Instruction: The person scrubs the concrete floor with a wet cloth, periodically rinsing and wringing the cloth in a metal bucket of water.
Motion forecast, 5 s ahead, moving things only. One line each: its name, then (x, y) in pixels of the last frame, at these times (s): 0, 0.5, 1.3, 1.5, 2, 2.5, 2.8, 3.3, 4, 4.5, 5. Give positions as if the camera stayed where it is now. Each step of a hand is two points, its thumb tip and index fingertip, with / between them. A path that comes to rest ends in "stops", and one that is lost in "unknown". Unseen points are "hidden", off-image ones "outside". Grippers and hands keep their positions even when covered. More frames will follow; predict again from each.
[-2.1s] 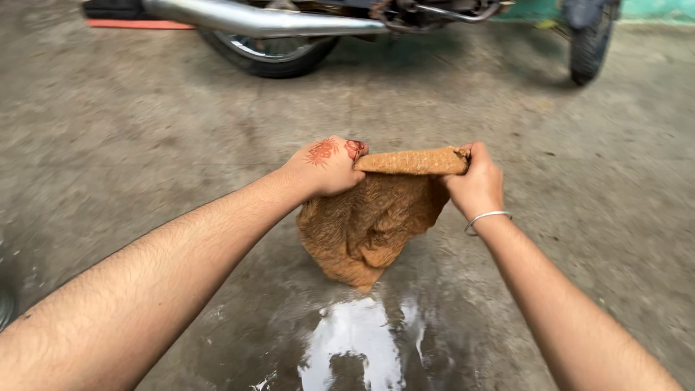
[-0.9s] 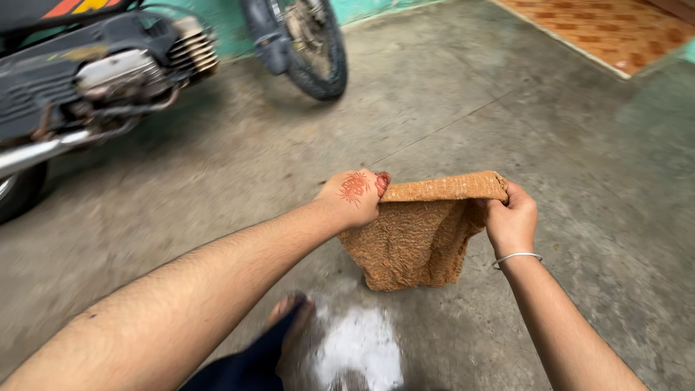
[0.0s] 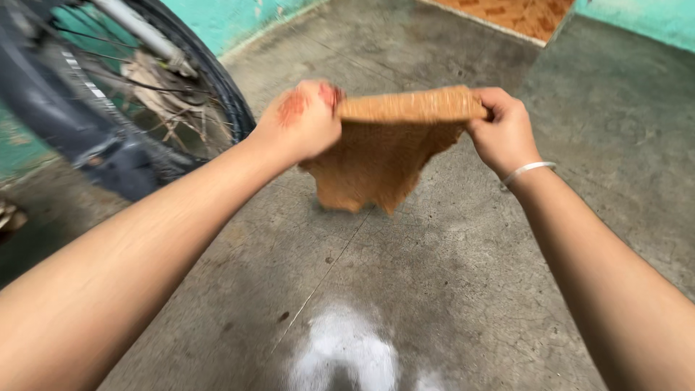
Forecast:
orange patterned cloth: (380, 143) (353, 223) (357, 231) (360, 231) (355, 240) (376, 257) (372, 255) (369, 249) (490, 174) (596, 232) (523, 234)
left hand: (336, 136)/(330, 127) (365, 244)/(343, 232) (381, 258)/(338, 236) (385, 270)/(345, 242) (380, 281)/(340, 259) (372, 285)/(341, 256) (374, 280)/(343, 269) (367, 258)/(335, 251) (493, 183)/(472, 168) (596, 243)/(578, 217) (500, 234)/(500, 216)
right hand: (465, 121)/(460, 106) (378, 240)/(377, 218) (385, 259)/(387, 233) (386, 273)/(388, 246) (389, 239)/(379, 221) (415, 283)/(407, 275) (404, 269)/(381, 252) (395, 252)/(377, 232) (514, 173)/(510, 158) (620, 242)/(627, 227) (516, 254)/(522, 241)

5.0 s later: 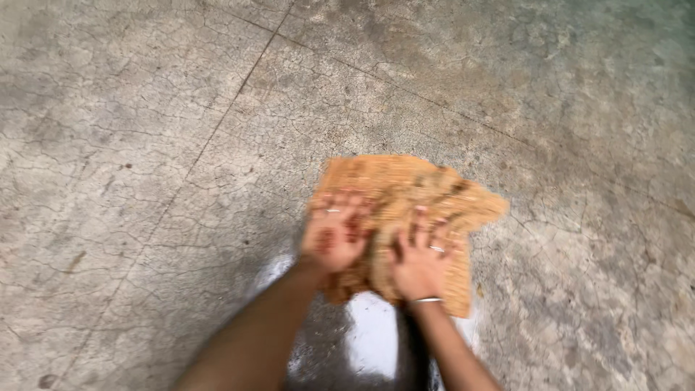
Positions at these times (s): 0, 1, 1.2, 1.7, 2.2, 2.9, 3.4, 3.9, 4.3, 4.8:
orange patterned cloth: (396, 223) (164, 278) (186, 269) (392, 188) (598, 260) (525, 317) (330, 276) (310, 335) outside outside
left hand: (362, 233)/(364, 204) (139, 298)/(102, 258) (169, 282)/(130, 249) (378, 212)/(357, 174) (595, 288)/(579, 242) (490, 328)/(504, 287) (287, 277)/(306, 235) (285, 342)/(285, 290) outside outside
right hand: (389, 252)/(399, 228) (180, 333)/(178, 290) (224, 284)/(215, 247) (438, 191)/(430, 165) (642, 293)/(640, 263) (515, 359)/(533, 334) (308, 345)/(325, 303) outside/(338, 365) outside outside

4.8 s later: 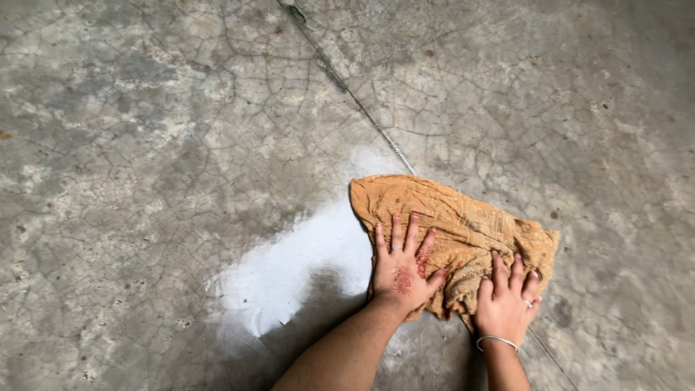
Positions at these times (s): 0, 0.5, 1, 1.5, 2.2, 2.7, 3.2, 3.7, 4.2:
orange patterned cloth: (454, 244) (433, 185) (274, 134) (180, 239) (278, 290) (178, 355) outside outside outside
left hand: (442, 272)/(430, 227) (411, 201)/(406, 165) (250, 151)/(229, 118) (200, 288)/(157, 271) (270, 355)/(247, 320) outside/(109, 377) outside outside outside
right hand: (488, 277)/(497, 251) (451, 187)/(462, 167) (295, 137)/(298, 109) (209, 234)/(182, 218) (314, 293)/(304, 262) (201, 374)/(191, 340) outside outside outside

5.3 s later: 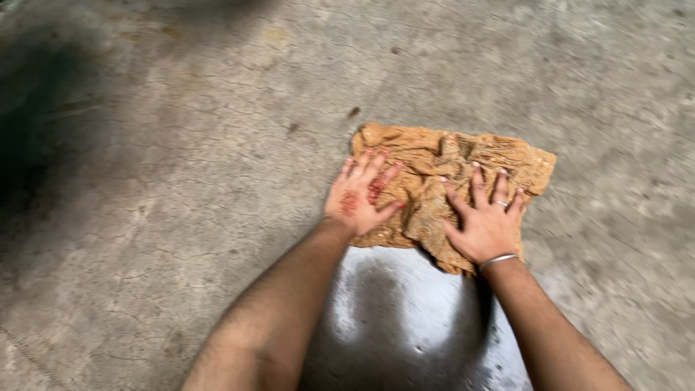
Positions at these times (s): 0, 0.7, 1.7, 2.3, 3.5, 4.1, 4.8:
orange patterned cloth: (440, 190) (228, 221) (549, 387) outside outside outside outside
left hand: (400, 206)/(399, 162) (193, 224)/(184, 184) (499, 382)/(518, 324) outside outside outside outside
right hand: (441, 222)/(443, 183) (226, 285)/(218, 247) outside outside outside outside outside

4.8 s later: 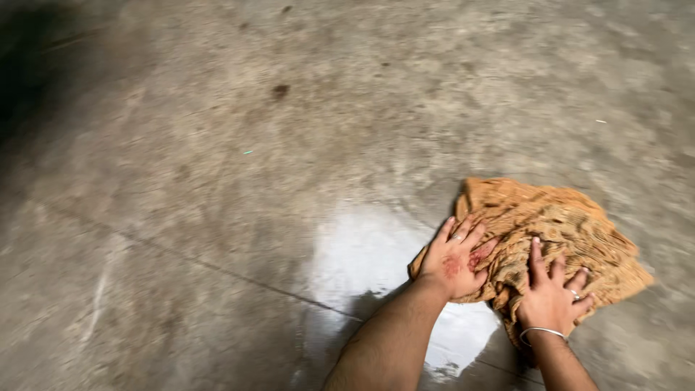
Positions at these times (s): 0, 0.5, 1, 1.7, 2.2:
orange patterned cloth: (527, 250) (292, 188) (52, 307) (229, 291) (489, 307)
left hand: (484, 270)/(491, 234) (254, 210)/(248, 174) (20, 329)/outside (227, 310)/(186, 287) (469, 354)/(449, 301)
right hand: (518, 269)/(534, 239) (297, 220)/(298, 186) (50, 360)/(41, 334) (285, 315)/(276, 293) (538, 346)/(538, 320)

